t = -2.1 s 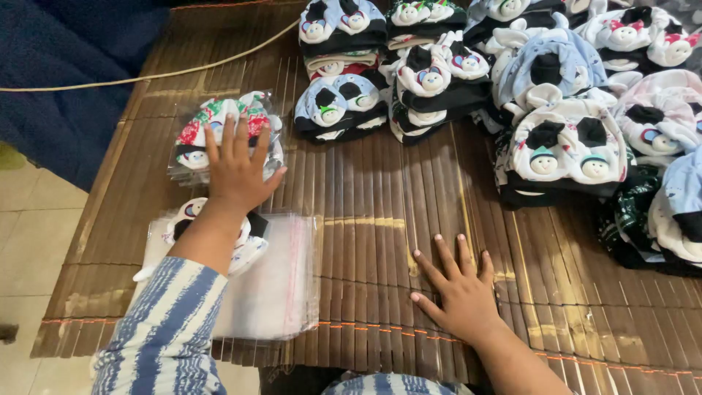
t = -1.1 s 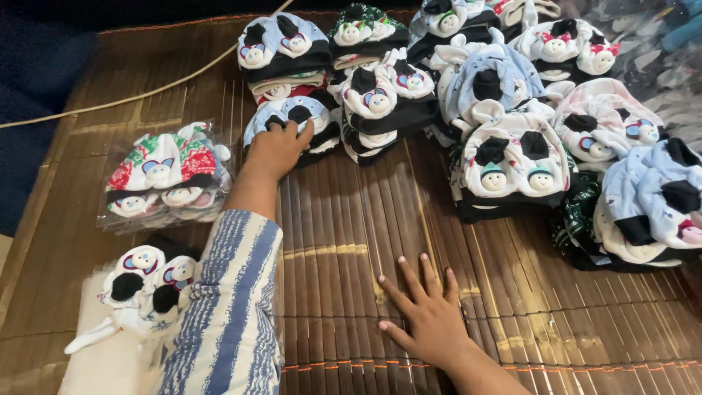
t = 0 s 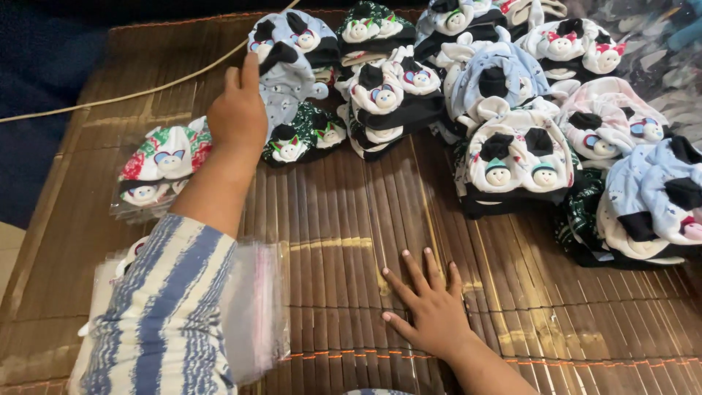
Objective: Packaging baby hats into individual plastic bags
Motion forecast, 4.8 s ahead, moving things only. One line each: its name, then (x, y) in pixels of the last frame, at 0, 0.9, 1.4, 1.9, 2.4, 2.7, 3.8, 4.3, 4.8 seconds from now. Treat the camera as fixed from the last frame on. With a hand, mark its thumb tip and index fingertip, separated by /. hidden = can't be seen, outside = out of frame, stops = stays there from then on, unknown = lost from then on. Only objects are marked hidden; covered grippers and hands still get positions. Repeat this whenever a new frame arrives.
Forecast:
light blue baby hat with ears and black brim: (281, 90) (362, 246) (376, 250) (376, 250) (372, 245) (382, 254) (377, 184) (373, 256) (377, 252)
light blue baby bootie with black cuff: (297, 154) (343, 255) (332, 247) (309, 244) (298, 258) stops
light blue baby bootie with black cuff: (334, 146) (382, 251) (410, 255) (452, 244) (451, 253) stops
left hand: (252, 94)/(252, 56) (344, 286)/(349, 244) (327, 258)/(323, 228) (305, 279)/(309, 246) (357, 282)/(356, 262) (355, 276)/(348, 261) (309, 190)/(326, 173) (336, 294)/(351, 267) (355, 213)/(351, 206)
right hand: (385, 315)/(387, 269) (394, 300)/(381, 260) (425, 269)/(420, 256) (458, 279)/(454, 259) (406, 275)/(405, 264) (420, 272)/(419, 264) (444, 203)/(422, 191) (419, 293)/(394, 261) (372, 293)/(364, 283)

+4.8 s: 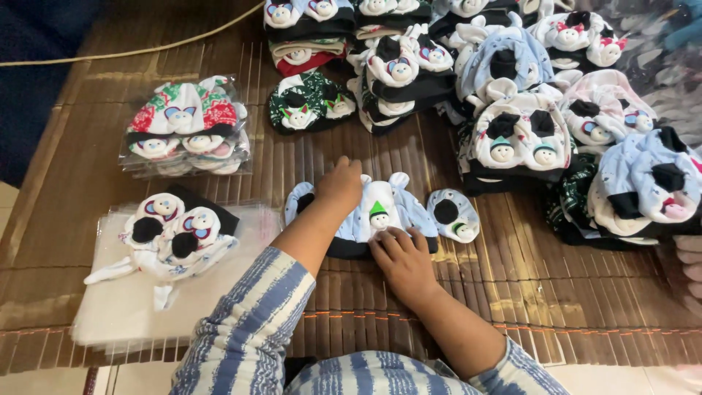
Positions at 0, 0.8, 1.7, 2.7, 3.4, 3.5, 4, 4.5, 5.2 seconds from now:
light blue baby bootie with black cuff: (452, 215) (452, 215) (445, 213) (403, 239) (416, 240) (415, 240) (409, 245) stops
left hand: (358, 182)/(355, 175) (400, 190)/(408, 178) (381, 272)/(393, 232) (382, 212)/(388, 205) (393, 230)/(409, 212) (390, 239)/(408, 216) (380, 236)/(396, 223) (357, 231)/(367, 218) (353, 236)/(357, 219)
right hand: (374, 251)/(367, 242) (403, 252)/(401, 240) (450, 251)/(442, 216) (396, 268)/(377, 254) (405, 253)/(403, 234) (413, 250)/(409, 235) (427, 245)/(426, 242) (423, 250)/(424, 246) (416, 250)/(414, 235)

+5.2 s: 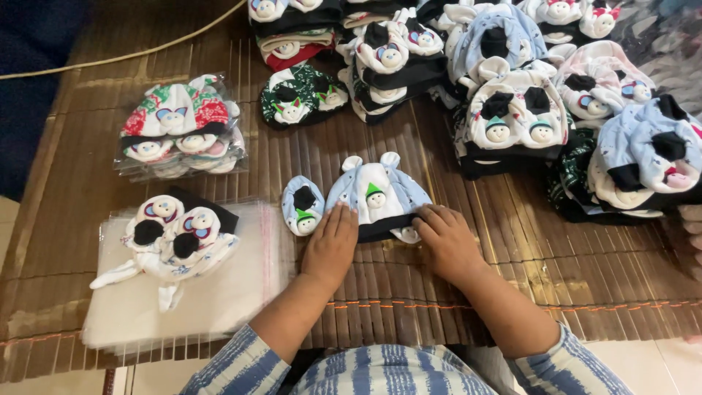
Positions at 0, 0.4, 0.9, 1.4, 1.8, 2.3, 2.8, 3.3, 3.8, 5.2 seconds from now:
light blue baby hat with ears and black brim: (376, 199) (362, 184) (370, 196) (376, 196) (381, 199) (374, 197) (378, 194) (380, 190) (378, 192) (376, 195)
light blue baby bootie with black cuff: (303, 205) (303, 205) (303, 205) (301, 196) (326, 175) (423, 192) (362, 226) (367, 223) (359, 230) (354, 236)
left hand: (353, 225)/(356, 209) (349, 228)/(351, 216) (347, 226)/(352, 209) (353, 230)/(350, 226) (344, 227)/(352, 211) (349, 222)/(345, 217) (340, 210)/(339, 203) (333, 218)/(339, 211) (334, 224)/(342, 212) (347, 234)/(354, 238)
right hand: (417, 236)/(413, 221) (333, 210)/(337, 204) (380, 200)/(385, 197) (296, 225)/(285, 207) (347, 173)/(338, 156) (425, 211)/(430, 186) (362, 247)/(344, 224) (363, 228)/(363, 224) (363, 244)/(358, 229) (430, 227)/(428, 220)

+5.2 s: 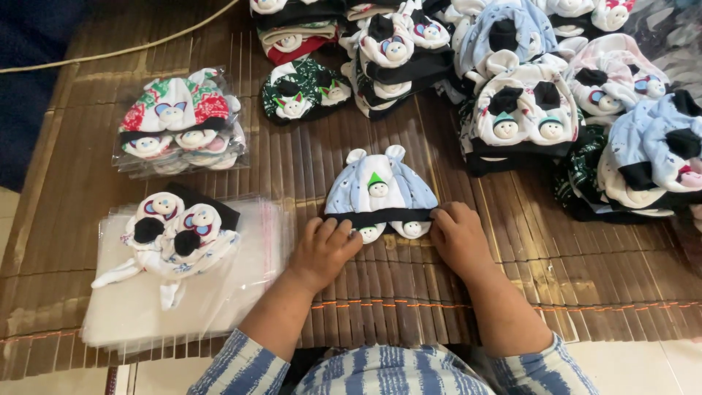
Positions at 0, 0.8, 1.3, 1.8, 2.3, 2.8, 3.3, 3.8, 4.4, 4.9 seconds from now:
light blue baby hat with ears and black brim: (378, 191) (380, 193) (380, 192) (376, 194) (376, 194) (376, 194) (376, 194) (376, 194) (380, 188) (412, 196)
light blue baby bootie with black cuff: (366, 230) (366, 230) (366, 230) (366, 230) (366, 230) (366, 230) (366, 230) (366, 230) (366, 230) (395, 237)
light blue baby bootie with black cuff: (411, 228) (411, 228) (411, 228) (411, 228) (411, 228) (411, 228) (411, 228) (411, 228) (411, 228) (448, 234)
clear plastic bag: (189, 272) (189, 272) (189, 272) (189, 272) (193, 280) (224, 297) (355, 218) (299, 241) (279, 223) (284, 212)
white knotted baby hat with booties: (177, 236) (177, 236) (177, 236) (175, 235) (168, 231) (153, 230) (163, 227) stops
left hand: (349, 231)/(357, 235) (326, 231)/(336, 227) (325, 231)/(319, 207) (226, 250)/(217, 219) (219, 256)/(214, 223) (201, 257)/(198, 225) (266, 254)/(247, 248) (240, 243)/(229, 210) (322, 207)/(313, 196) (355, 207)/(345, 196)
right hand: (434, 223)/(432, 216) (434, 225)/(433, 219) (372, 235)/(356, 206) (309, 283)/(290, 267) (275, 298)/(267, 290) (314, 279)/(303, 271) (363, 259)/(354, 245) (397, 222)/(398, 203) (415, 199)/(431, 190) (449, 204)/(464, 198)

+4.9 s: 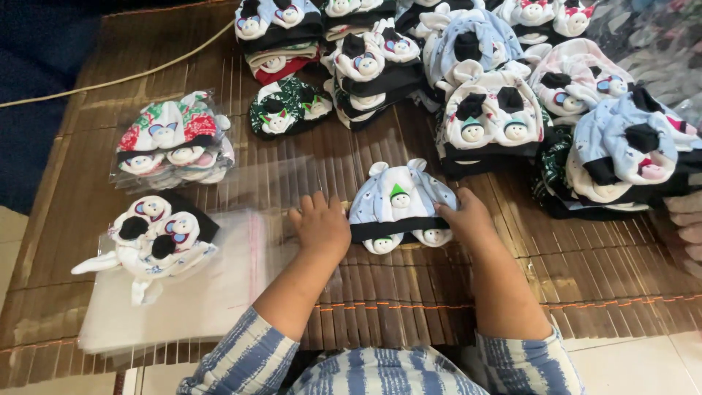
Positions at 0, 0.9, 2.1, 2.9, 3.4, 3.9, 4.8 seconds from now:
light blue baby hat with ears and black brim: (400, 202) (388, 188) (410, 191) (437, 191) (434, 196) (418, 271) (397, 231)
clear plastic bag: (274, 219) (274, 219) (316, 235) (335, 210) (334, 198) (336, 186) (339, 202)
left hand: (343, 214)/(334, 204) (393, 207)/(382, 191) (300, 292)/(305, 274) (341, 285)/(342, 266) (329, 249)/(333, 237) (348, 244)/(348, 234) (367, 242)/(371, 228)
right hand: (437, 209)/(451, 202) (402, 203)/(408, 181) (423, 212)/(421, 188) (448, 209)/(450, 186) (450, 216)/(448, 190) (461, 278)/(439, 257) (408, 259)/(428, 230)

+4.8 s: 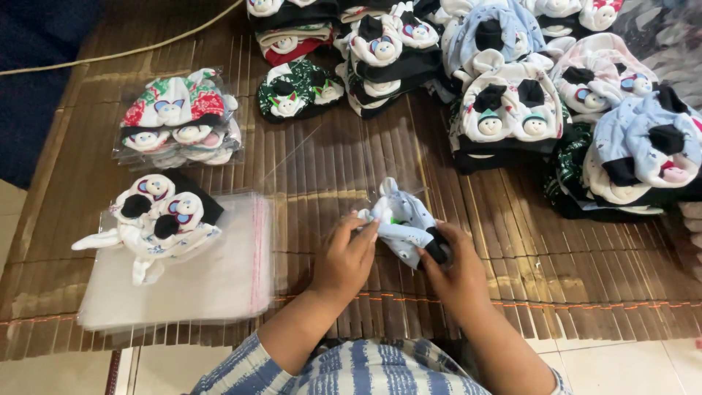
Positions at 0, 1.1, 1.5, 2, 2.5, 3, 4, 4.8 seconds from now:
light blue baby hat with ears and black brim: (406, 225) (379, 211) (370, 216) (361, 205) (368, 208) (356, 204) (341, 192) (335, 188)
left hand: (376, 235)/(381, 220) (395, 261)/(395, 230) (393, 258)/(400, 223) (401, 266)/(412, 234) (400, 268)/(415, 232) (392, 269)/(409, 232) (392, 270)/(409, 231) (386, 271)/(406, 235)
right hand: (417, 253)/(439, 225) (401, 252)/(416, 227) (396, 270)/(398, 225) (381, 249)/(399, 214) (398, 277)/(389, 244) (392, 272)/(375, 244) (360, 234)/(350, 222) (351, 239)/(339, 210)

